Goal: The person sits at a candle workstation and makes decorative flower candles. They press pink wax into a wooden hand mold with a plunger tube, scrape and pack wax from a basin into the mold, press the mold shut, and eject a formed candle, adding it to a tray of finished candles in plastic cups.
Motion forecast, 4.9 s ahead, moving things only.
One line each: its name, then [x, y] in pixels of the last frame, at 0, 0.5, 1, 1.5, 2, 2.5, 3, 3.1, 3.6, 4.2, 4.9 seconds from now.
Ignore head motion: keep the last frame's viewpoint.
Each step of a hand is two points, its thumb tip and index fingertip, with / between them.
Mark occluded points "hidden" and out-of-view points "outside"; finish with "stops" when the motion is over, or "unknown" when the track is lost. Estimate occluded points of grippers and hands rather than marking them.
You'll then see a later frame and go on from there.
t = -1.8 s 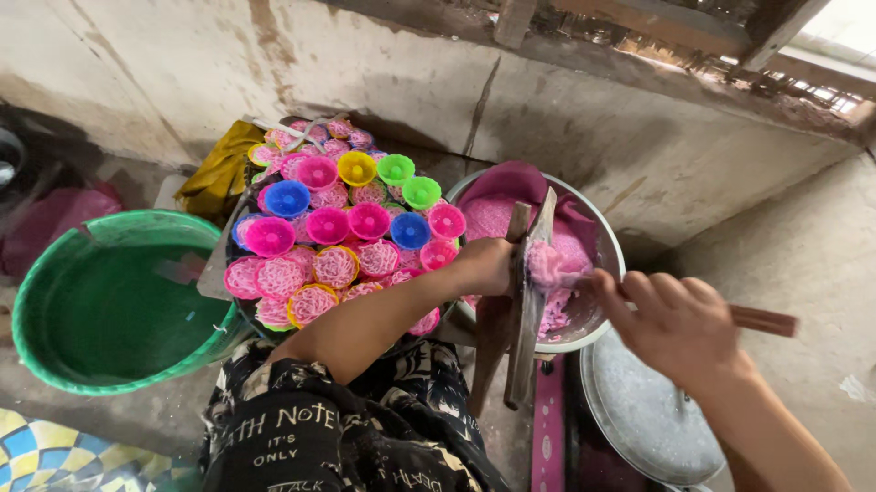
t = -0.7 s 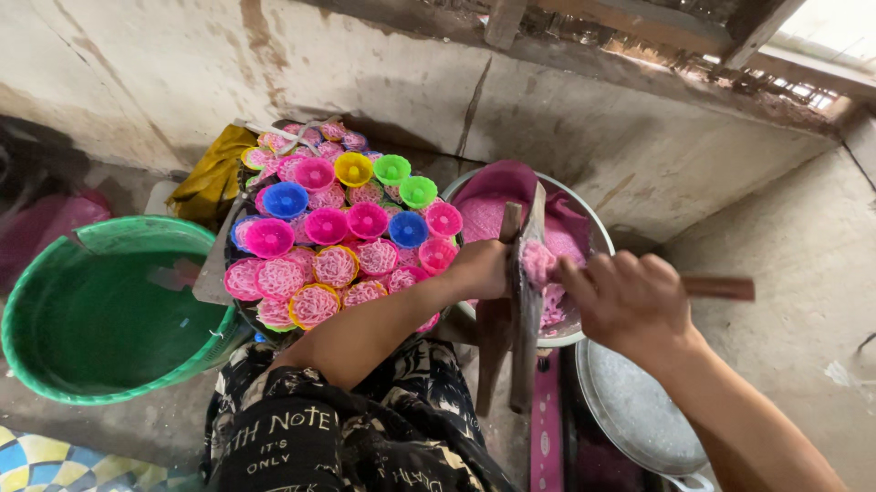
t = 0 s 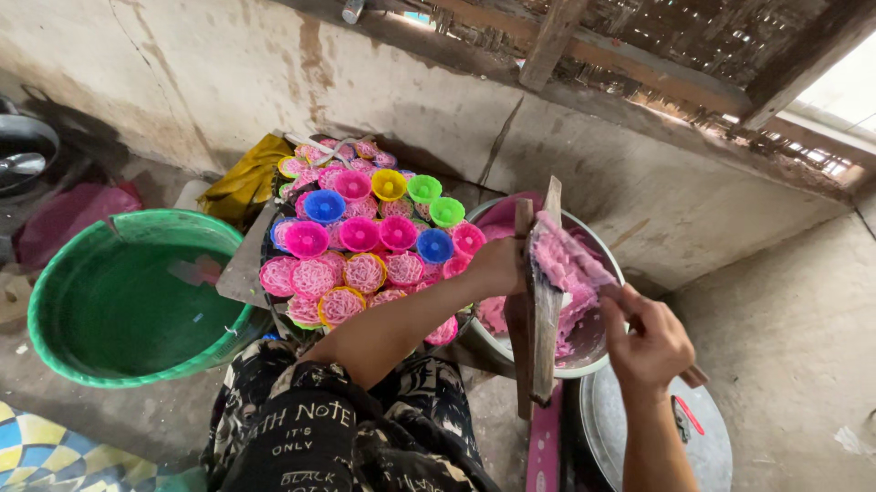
wooden press mold with metal cylinder: [546, 280] [536, 263] [455, 170] [368, 238] [391, 260] [419, 241] [488, 245] [491, 264] [479, 286] [475, 291] [517, 255]
wooden plunger with white tube: [520, 314] [510, 309] [511, 262] [493, 192] [437, 240] [516, 223] [541, 211] [541, 240] [518, 271] [511, 281] [554, 239]
wooden-handled spatula: [623, 303] [611, 317] hidden hidden hidden hidden [559, 361] stops
left hand: [527, 269]/[525, 255] [524, 266]/[521, 256] [494, 214]/[503, 184] [377, 264]/[386, 211] [375, 274]/[373, 253] [355, 207]/[409, 106] [410, 80]/[476, 74] [419, 112]/[483, 109] [408, 152]/[452, 160] [406, 154]/[443, 169] [431, 104]/[494, 93]
right hand: [613, 305]/[631, 299] [594, 316]/[612, 306] [616, 304]/[550, 281] [497, 258]/[459, 222] [422, 309]/[448, 218] [558, 322]/[471, 303] [619, 280]/[544, 304] [610, 305]/[545, 320] [591, 343]/[555, 354] [583, 364]/[563, 379] [615, 286]/[569, 305]

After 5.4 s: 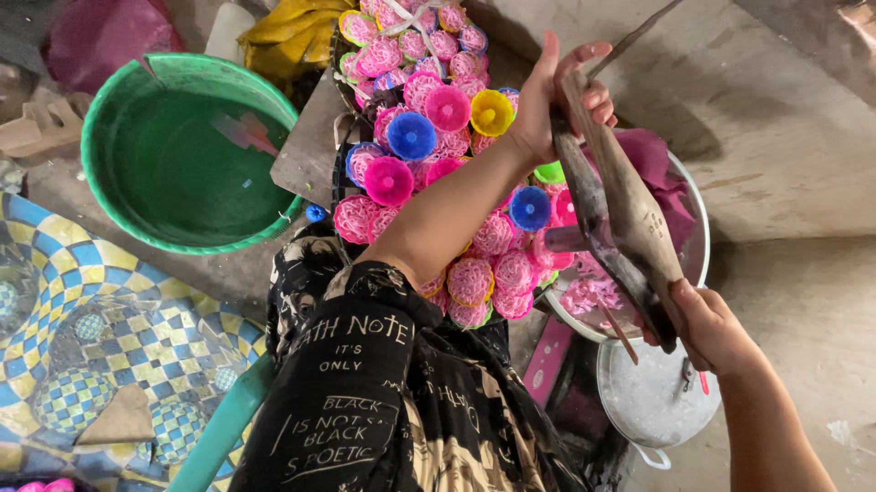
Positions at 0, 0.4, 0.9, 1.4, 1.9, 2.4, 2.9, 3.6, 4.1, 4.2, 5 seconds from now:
wooden press mold with metal cylinder: [597, 235] [596, 246] [587, 244] [597, 218] [549, 310] [485, 263] [243, 215] [260, 136] [325, 150] [326, 161] [338, 158]
wooden plunger with white tube: [637, 225] [626, 240] [618, 244] [630, 202] [611, 310] [784, 394] [444, 237] [443, 174] [457, 193] [457, 196] [479, 217]
wooden-handled spatula: [613, 325] [613, 325] [613, 325] [613, 325] [613, 325] [613, 325] [612, 295] [617, 295] [600, 328] [597, 333] [551, 309]
left hand: [544, 37]/[610, 50] [542, 59]/[596, 85] [534, 59]/[590, 86] [596, 218]/[599, 179] [535, 294]/[541, 279] [510, 300]/[527, 273] [299, 245]/[293, 203] [307, 142]/[308, 94] [347, 139]/[347, 94] [352, 144]/[352, 101] [376, 169]/[371, 127]
right hand: [681, 282]/[648, 314] [674, 300]/[655, 332] [654, 300]/[636, 320] [623, 278]/[605, 276] [575, 321]/[598, 304] outside [595, 284]/[606, 275] [617, 302]/[606, 284] [602, 333]/[601, 338] [596, 340]/[595, 342] [546, 309]/[545, 310]

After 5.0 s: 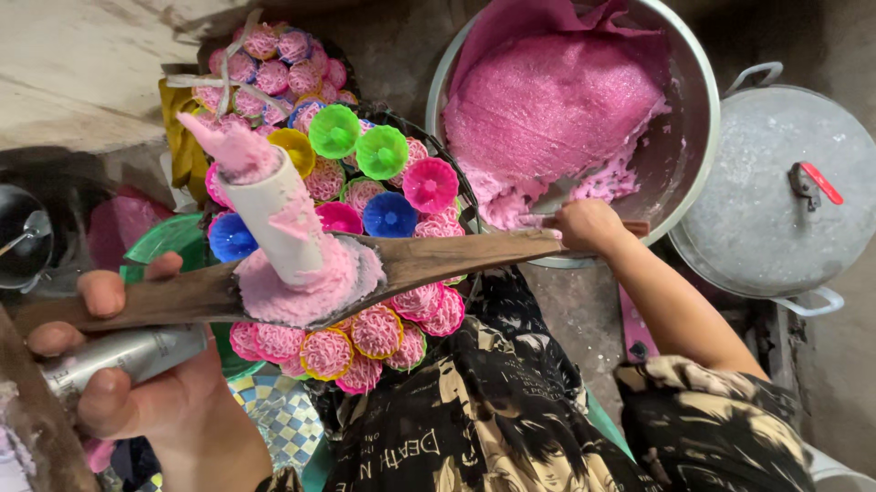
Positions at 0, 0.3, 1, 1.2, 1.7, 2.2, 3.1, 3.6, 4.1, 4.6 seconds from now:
wooden press mold with metal cylinder: [30, 410] [34, 398] [27, 410] [30, 412] [7, 447] [75, 456] [61, 447] [106, 398] [300, 269] [383, 207]
wooden plunger with white tube: [309, 277] [318, 271] [319, 282] [321, 280] [322, 295] [370, 332] [364, 318] [390, 293] [475, 254] [485, 250]
wooden-handled spatula: [568, 223] [606, 180] [595, 211] [570, 212] [598, 212] [620, 197] [574, 172] [569, 208] [569, 203] [625, 182]
left hand: [107, 366]/[66, 340] [116, 359]/[72, 331] [115, 370]/[68, 344] [125, 369]/[78, 342] [117, 403]/[69, 373] [195, 426]/[150, 388] [178, 426]/[132, 390] [236, 367]/[191, 326] [390, 262]/[363, 215] [440, 232]/[435, 198]
right hand: [564, 225]/[568, 225] [608, 187]/[614, 191] [589, 214]/[584, 210] [567, 215]/[560, 212] [594, 218]/[584, 214] [603, 200]/[613, 194] [566, 176]/[567, 169] [555, 217]/[556, 212] [555, 214]/[561, 207] [619, 190]/[611, 188]

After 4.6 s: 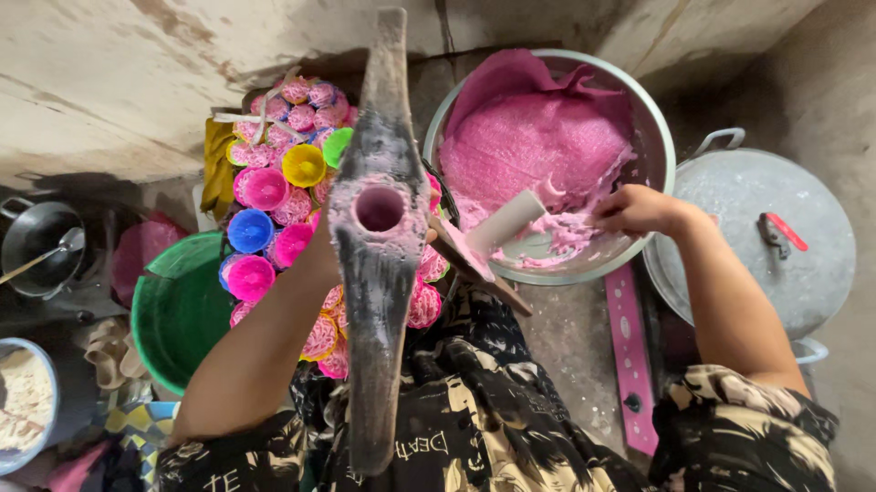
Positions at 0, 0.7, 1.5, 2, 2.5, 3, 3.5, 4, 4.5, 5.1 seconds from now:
wooden press mold with metal cylinder: [379, 212] [522, 175] [522, 160] [493, 152] [490, 148] [526, 163] [524, 138] [498, 135] [475, 142] [409, 118]
wooden plunger with white tube: [465, 256] [509, 227] [503, 233] [487, 239] [496, 232] [506, 237] [516, 220] [504, 217] [496, 243] [471, 223]
wooden-handled spatula: [602, 220] [695, 87] [710, 122] [685, 149] [647, 154] [625, 148] [612, 157] [584, 204] [557, 241] [689, 217]
left hand: [426, 237]/[424, 208] [512, 167]/[511, 152] [506, 170]/[501, 152] [479, 170]/[471, 149] [482, 159]/[478, 138] [501, 175]/[498, 161] [500, 159]/[495, 131] [489, 155]/[478, 124] [473, 165]/[468, 140] [418, 138]/[418, 117]
right hand: [598, 228]/[593, 227] [642, 134]/[634, 102] [639, 140]/[659, 124] [608, 169]/[622, 146] [617, 177]/[631, 139] [533, 188]/[543, 170] [590, 169]/[607, 145] [556, 207]/[569, 192] [548, 243]/[557, 220] [646, 204]/[661, 182]

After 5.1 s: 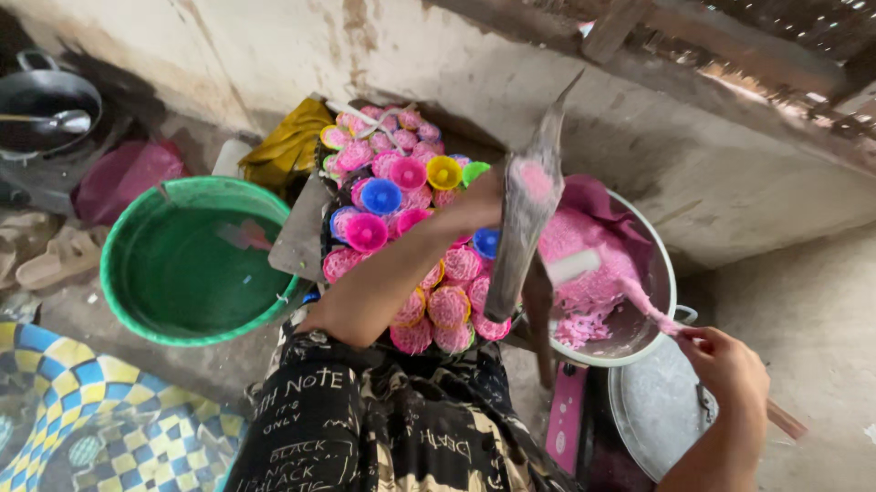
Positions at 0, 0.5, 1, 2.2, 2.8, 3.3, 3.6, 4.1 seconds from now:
wooden press mold with metal cylinder: [531, 189] [499, 209] [487, 260] [564, 274] [541, 244] [540, 234] [529, 244] [527, 247]
wooden plunger with white tube: [538, 284] [608, 318] [630, 260] [689, 271] [595, 230] [580, 228] [567, 239] [564, 241]
wooden-handled spatula: [698, 347] [636, 348] [585, 348] stops
left hand: [533, 204]/[535, 191] [505, 258]/[540, 156] [474, 272]/[490, 249] [553, 111]/[628, 66] [484, 87]/[526, 104] [475, 82]/[504, 106] [465, 92]/[494, 118] [471, 92]/[498, 122]
right hand: [673, 325]/[681, 316] [679, 345]/[556, 319] [594, 304]/[668, 201] [722, 324]/[581, 319] [641, 285]/[585, 290] [625, 290]/[598, 290] [609, 300]/[586, 296] [600, 304]/[581, 291]

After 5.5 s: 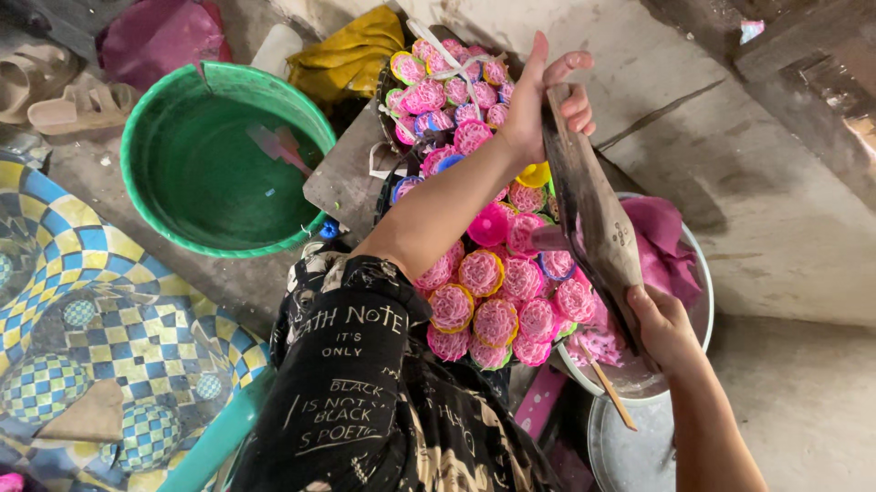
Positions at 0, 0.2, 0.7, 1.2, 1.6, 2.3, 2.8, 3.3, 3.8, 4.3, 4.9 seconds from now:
wooden press mold with metal cylinder: [571, 235] [561, 237] [558, 238] [625, 220] [647, 325] [477, 313] [487, 268] [246, 174] [289, 167] [317, 187] [342, 211]
wooden plunger with white tube: [605, 232] [590, 233] [586, 237] [648, 244] [807, 281] [805, 472] [666, 364] [408, 181] [395, 170] [411, 200] [438, 228]
wooden-handled spatula: [602, 379] [602, 379] [602, 379] [602, 379] [602, 379] [602, 379] [581, 363] [566, 352] [644, 372] [668, 346] [639, 363]
left hand: [535, 33]/[588, 65] [521, 33]/[573, 69] [520, 30]/[571, 73] [624, 192]/[652, 151] [620, 305]/[630, 293] [508, 329]/[544, 263] [501, 302]/[528, 254] [254, 175]/[278, 135] [233, 142]/[287, 115] [304, 187]/[325, 151] [323, 208]/[354, 163]
right hand: [633, 290]/[615, 306] [617, 292]/[600, 306] [607, 294]/[593, 308] [660, 241]/[622, 231] [735, 314]/[792, 298] outside [732, 454]/[757, 415] [567, 372]/[569, 371] [638, 366]/[634, 367] [650, 343]/[650, 350] [630, 364]/[628, 372]

